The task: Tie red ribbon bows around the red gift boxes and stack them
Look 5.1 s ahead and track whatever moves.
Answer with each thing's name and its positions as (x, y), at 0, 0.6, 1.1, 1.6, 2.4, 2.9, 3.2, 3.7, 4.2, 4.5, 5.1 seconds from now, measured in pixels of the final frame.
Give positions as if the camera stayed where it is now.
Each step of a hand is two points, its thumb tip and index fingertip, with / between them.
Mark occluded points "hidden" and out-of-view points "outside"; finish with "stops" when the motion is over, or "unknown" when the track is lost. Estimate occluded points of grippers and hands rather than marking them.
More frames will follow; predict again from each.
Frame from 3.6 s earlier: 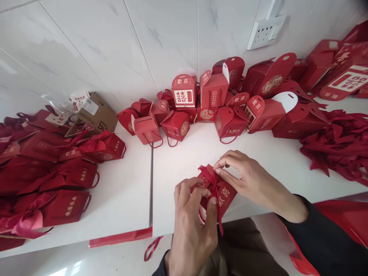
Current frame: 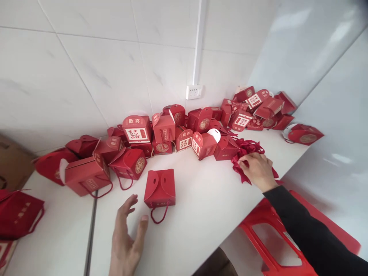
red gift box with cord handle: (160, 189) (165, 187) (144, 217) (144, 217) (149, 215) (151, 214) (152, 213) (143, 217) (149, 217) (149, 220) (152, 221)
red satin ribbon: (241, 165) (201, 167) (184, 230) (177, 232) (188, 226) (189, 224) (189, 223) (177, 228) (170, 233) (168, 238) (167, 246)
left hand: (145, 214)/(135, 197) (167, 198)/(144, 172) (167, 253)/(174, 242) (154, 246)/(161, 239) (142, 223)/(150, 204) (146, 215)/(151, 203) (150, 212)/(155, 202) (143, 207)/(149, 206) (136, 219)/(129, 203) (137, 225)/(131, 211) (119, 229)/(126, 229)
right hand: (241, 160)/(239, 163) (196, 164)/(195, 164) (180, 231)/(178, 240) (170, 237)/(170, 244) (169, 196)/(177, 208) (173, 192)/(185, 198) (172, 192)/(184, 197) (155, 194)/(152, 188) (144, 204)/(147, 210) (139, 213)/(142, 218) (143, 224)/(140, 210)

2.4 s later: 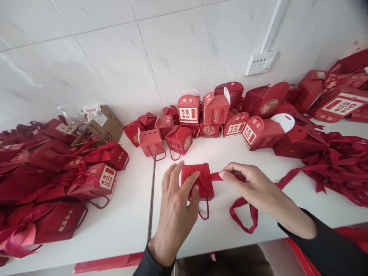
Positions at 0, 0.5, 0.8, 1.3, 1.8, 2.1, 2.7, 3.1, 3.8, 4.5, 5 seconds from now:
red satin ribbon: (237, 204) (237, 202) (237, 202) (226, 201) (217, 203) (214, 205) (214, 211) (169, 180) (196, 177) (200, 179) (210, 178)
left hand: (191, 186)/(199, 174) (194, 181)/(199, 173) (198, 180)/(203, 173) (194, 173)/(199, 174) (187, 181)/(181, 167) (188, 185)/(184, 173) (176, 183)/(180, 185) (100, 184)/(97, 188) (190, 169)/(191, 162) (188, 170)/(186, 174) (185, 171)/(188, 172)
right hand: (219, 171)/(224, 185) (222, 169)/(235, 179) (221, 170)/(233, 178) (207, 165)/(202, 161) (195, 171)/(196, 177) (190, 177)/(191, 182) (193, 186)/(190, 175) (216, 181)/(213, 165) (220, 185)/(220, 189) (222, 189)/(226, 198) (235, 184)/(237, 197)

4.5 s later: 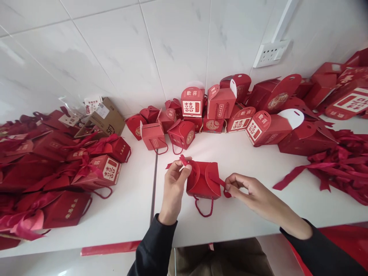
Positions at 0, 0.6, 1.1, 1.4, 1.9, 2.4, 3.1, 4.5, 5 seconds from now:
red gift box with cord handle: (204, 180) (204, 180) (204, 180) (204, 180) (205, 179) (206, 180) (206, 181) (218, 218) (218, 214)
red satin ribbon: (201, 173) (212, 173) (211, 172) (210, 174) (211, 172) (211, 172) (212, 174) (209, 180) (215, 193)
left hand: (190, 164)/(187, 168) (187, 165)/(189, 167) (191, 162)/(190, 163) (186, 166)/(191, 166) (195, 160)/(191, 164) (199, 161)/(196, 164) (190, 164)/(187, 171) (211, 183)/(210, 209) (212, 185)/(211, 201)
right hand: (223, 184)/(227, 193) (237, 179)/(237, 192) (229, 163)/(225, 170) (223, 164)/(226, 178) (225, 163)/(229, 183) (227, 162)/(226, 181) (225, 164)/(230, 184) (205, 184)/(201, 185) (221, 188)/(225, 199)

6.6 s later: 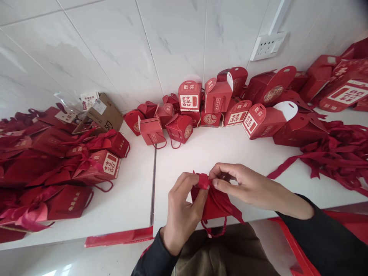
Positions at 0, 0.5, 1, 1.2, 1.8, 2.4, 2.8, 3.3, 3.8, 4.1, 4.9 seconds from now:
red satin ribbon: (210, 186) (210, 186) (210, 187) (209, 187) (210, 190) (211, 187) (212, 178) (211, 182) (211, 188) (213, 188) (208, 183)
left hand: (204, 183)/(209, 186) (197, 186)/(203, 189) (195, 190)/(199, 199) (193, 189)/(196, 198) (192, 196)/(194, 209) (197, 176)/(198, 187) (212, 173)/(214, 179) (220, 184)/(221, 188) (188, 178)/(180, 177) (192, 187)/(195, 183) (206, 178)/(202, 167)
right hand: (211, 181)/(210, 187) (215, 176)/(213, 180) (220, 170)/(222, 178) (221, 179)/(221, 180) (232, 175)/(240, 182) (232, 178)/(233, 183) (218, 176)/(217, 180) (214, 172)/(213, 177) (226, 179)/(224, 181) (225, 185)/(219, 182) (207, 179)/(208, 180)

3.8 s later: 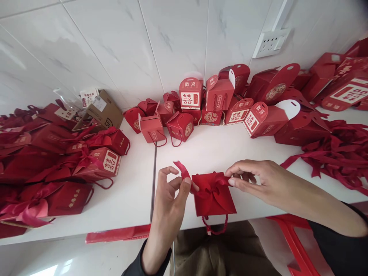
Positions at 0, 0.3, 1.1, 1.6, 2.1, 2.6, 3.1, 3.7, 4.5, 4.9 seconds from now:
red satin ribbon: (212, 186) (213, 186) (209, 181) (211, 181) (209, 184) (209, 181) (211, 178) (209, 187) (211, 180) (211, 181)
left hand: (189, 176)/(181, 175) (192, 185)/(195, 181) (206, 176)/(202, 165) (207, 182)/(207, 181) (192, 179)/(196, 184) (209, 182)/(212, 186) (209, 170)/(213, 182) (220, 185)/(223, 196) (214, 175)/(216, 179) (212, 184)/(212, 175)
right hand: (227, 178)/(224, 180) (226, 184)/(220, 181) (208, 176)/(208, 178) (212, 175)/(215, 179) (208, 175)/(205, 173) (210, 173)/(212, 176) (219, 178)/(223, 181) (212, 177)/(213, 181) (216, 185)/(209, 175) (216, 178)/(207, 166)

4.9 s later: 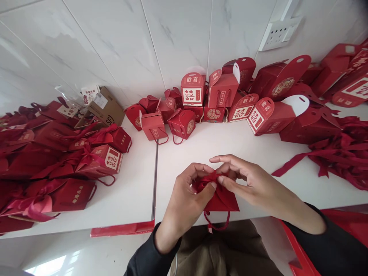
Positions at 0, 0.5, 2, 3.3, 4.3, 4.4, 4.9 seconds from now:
left hand: (214, 182)/(214, 174) (208, 182)/(219, 182) (205, 191)/(207, 196) (194, 199)/(197, 191) (201, 194)/(206, 180) (201, 192)/(205, 179) (208, 180)/(211, 185)
right hand: (218, 176)/(209, 165) (217, 174)/(208, 175) (219, 172)/(219, 180) (227, 169)/(228, 176) (218, 161)/(209, 141) (223, 171)/(220, 159) (222, 205)/(220, 212)

